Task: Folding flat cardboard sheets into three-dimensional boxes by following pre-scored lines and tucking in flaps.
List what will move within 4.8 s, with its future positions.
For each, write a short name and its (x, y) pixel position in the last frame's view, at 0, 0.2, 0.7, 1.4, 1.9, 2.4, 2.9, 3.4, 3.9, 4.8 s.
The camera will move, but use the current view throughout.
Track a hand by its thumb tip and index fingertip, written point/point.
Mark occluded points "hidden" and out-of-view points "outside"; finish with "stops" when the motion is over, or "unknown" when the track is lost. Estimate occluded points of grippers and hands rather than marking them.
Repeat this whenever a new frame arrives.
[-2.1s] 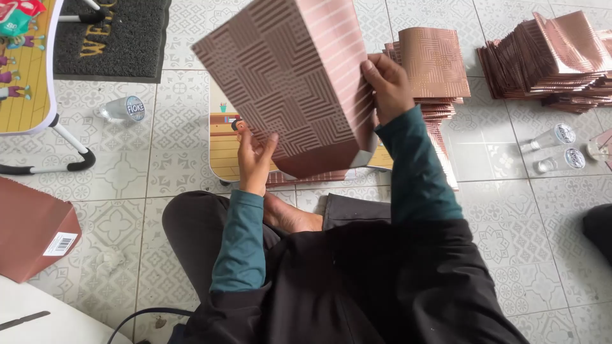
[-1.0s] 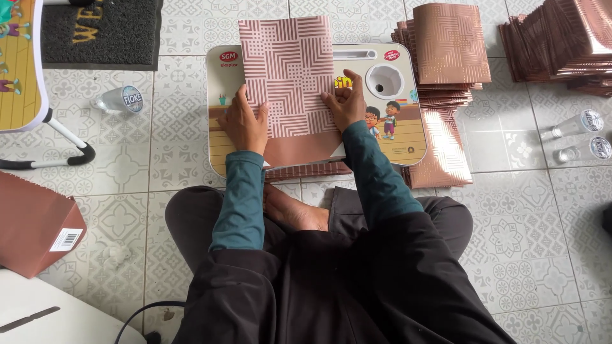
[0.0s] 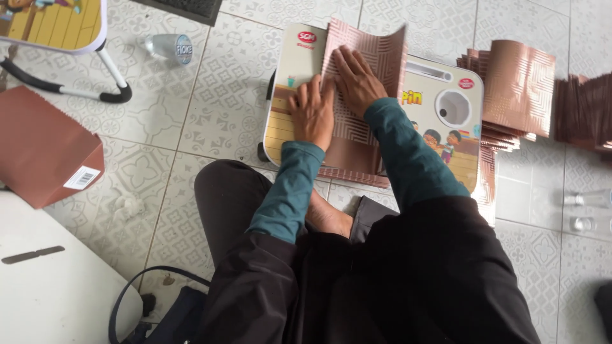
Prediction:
rose-gold patterned cardboard box blank: (360, 98) (362, 97) (361, 99) (360, 91) (367, 95) (369, 97) (373, 98) (371, 101) (372, 95) (368, 97)
left hand: (328, 98)/(328, 79) (329, 99)/(328, 79) (326, 101)/(328, 79) (324, 93)/(333, 77) (326, 91)/(338, 83) (326, 91)/(340, 80) (340, 97)/(341, 79) (337, 97)/(345, 77) (340, 92)/(348, 72) (355, 79)/(359, 69)
right hand: (336, 77)/(336, 50) (338, 76)/(338, 51) (338, 73)/(341, 45) (341, 74)/(348, 55) (342, 111)/(347, 98) (328, 143)/(342, 116) (337, 156)/(344, 129) (336, 150)/(340, 125) (347, 107)/(344, 99) (330, 192)/(337, 171)

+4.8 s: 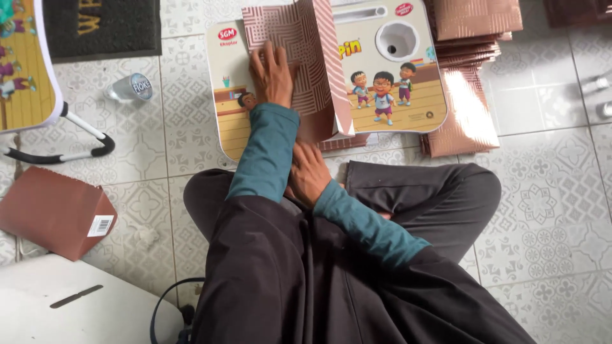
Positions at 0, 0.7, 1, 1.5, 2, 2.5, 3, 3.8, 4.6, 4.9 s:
rose-gold patterned cardboard box blank: (301, 75) (294, 74) (290, 72) (289, 77) (294, 78) (290, 74) (288, 78) (288, 86) (354, 209) (377, 170)
left hand: (282, 62)/(280, 51) (318, 81)/(320, 54) (313, 86)/(318, 56) (319, 87)/(312, 62) (309, 81)/(307, 59) (306, 78)/(310, 51) (313, 82)/(313, 55) (306, 82)/(308, 66) (283, 152)/(302, 140) (394, 213)/(361, 126)
right hand: (284, 181)/(284, 158) (333, 77)/(326, 53) (327, 84)/(323, 62) (310, 29)/(308, 8) (309, 38)/(309, 26) (315, 70)/(310, 58) (324, 122)/(321, 110) (328, 148)/(320, 142) (435, 206)/(442, 197) (422, 193)/(425, 182)

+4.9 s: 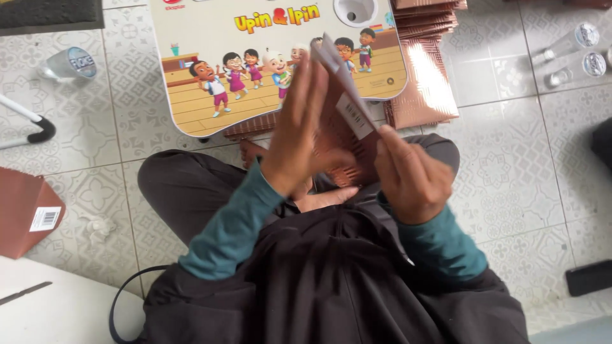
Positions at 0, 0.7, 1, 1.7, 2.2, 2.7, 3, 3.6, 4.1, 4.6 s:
rose-gold patterned cardboard box blank: (342, 119) (321, 149) (326, 145) (327, 133) (325, 129) (317, 122) (321, 128) (321, 137) (313, 146) (314, 135)
left hand: (363, 167)/(323, 73) (321, 204)/(322, 196) (314, 204)/(310, 205) (311, 195)/(317, 156) (306, 178)/(314, 152) (309, 169)/(299, 177) (316, 171)/(311, 155) (316, 156)/(313, 155) (310, 159)/(312, 161) (300, 145)/(305, 142)
right hand: (388, 139)/(389, 125) (353, 195)/(337, 163) (351, 205)/(332, 201) (350, 163)/(336, 149) (332, 187)/(324, 153) (340, 179)/(329, 153) (346, 171)/(337, 155) (350, 159)/(339, 152) (327, 158)/(329, 159) (348, 149)/(346, 144)

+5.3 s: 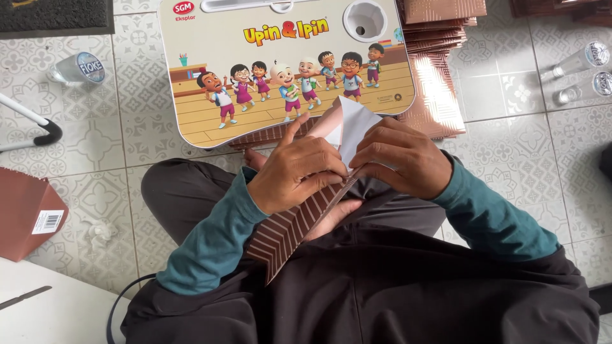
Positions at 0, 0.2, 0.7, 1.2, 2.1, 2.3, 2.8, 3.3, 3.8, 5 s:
rose-gold patterned cardboard box blank: (320, 186) (331, 176) (335, 170) (341, 165) (346, 195) (350, 201) (350, 198) (353, 197) (349, 198) (361, 156)
left hand: (342, 180)/(342, 176) (334, 182)/(342, 187) (345, 168)/(335, 165) (340, 169)/(336, 169) (319, 181)/(332, 163) (327, 184)/(340, 171) (325, 173)/(334, 169) (320, 172)/(327, 172) (324, 161)/(332, 156) (341, 199)/(337, 202)
right hand: (360, 175)/(358, 165) (359, 180)/(356, 172) (360, 170)/(359, 154) (354, 168)/(354, 163) (369, 238)/(364, 210) (363, 181)/(361, 148) (362, 163)/(362, 157) (352, 162)/(353, 158) (379, 150)/(379, 161) (396, 211)/(361, 192)

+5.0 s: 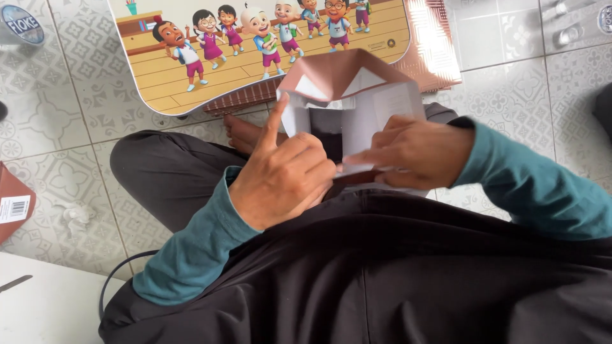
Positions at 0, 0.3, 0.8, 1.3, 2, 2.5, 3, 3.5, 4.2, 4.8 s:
rose-gold patterned cardboard box blank: (349, 119) (345, 103) (343, 102) (345, 119) (321, 118) (315, 140) (332, 138) (327, 154) (322, 143) (336, 156)
left hand: (328, 168)/(325, 172) (345, 155)/(341, 133) (341, 160)/(335, 141) (336, 148)/(330, 150) (318, 145)/(313, 150) (325, 136)/(331, 137) (353, 164)/(343, 132) (338, 144)/(339, 141) (325, 153)/(329, 150) (309, 130)/(324, 117)
right hand: (388, 178)/(350, 159) (383, 139)/(358, 104) (356, 164)/(355, 130) (364, 156)/(361, 145) (371, 134)/(372, 137) (366, 163)/(357, 135) (367, 141)/(365, 128) (359, 150)/(361, 135) (376, 144)/(372, 141) (360, 218)/(348, 166)

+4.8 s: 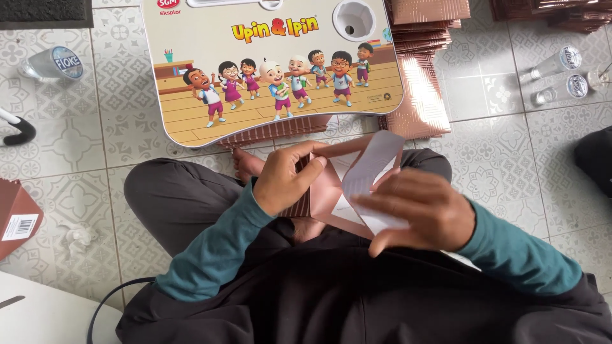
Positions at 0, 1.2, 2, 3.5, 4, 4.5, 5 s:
rose-gold patterned cardboard box blank: (344, 186) (347, 205) (341, 225) (278, 31) (281, 29) (278, 39) (279, 38)
left hand: (318, 163)/(332, 152) (328, 169)/(339, 168) (279, 196)/(301, 176) (259, 81)/(251, 64) (250, 71)/(251, 71) (247, 75)/(247, 74) (257, 73)/(254, 44)
right hand: (367, 243)/(356, 195) (347, 160)/(347, 162) (413, 207)/(386, 151) (328, 58)/(326, 40) (326, 55)/(318, 53) (333, 60)/(332, 55) (325, 47)/(330, 46)

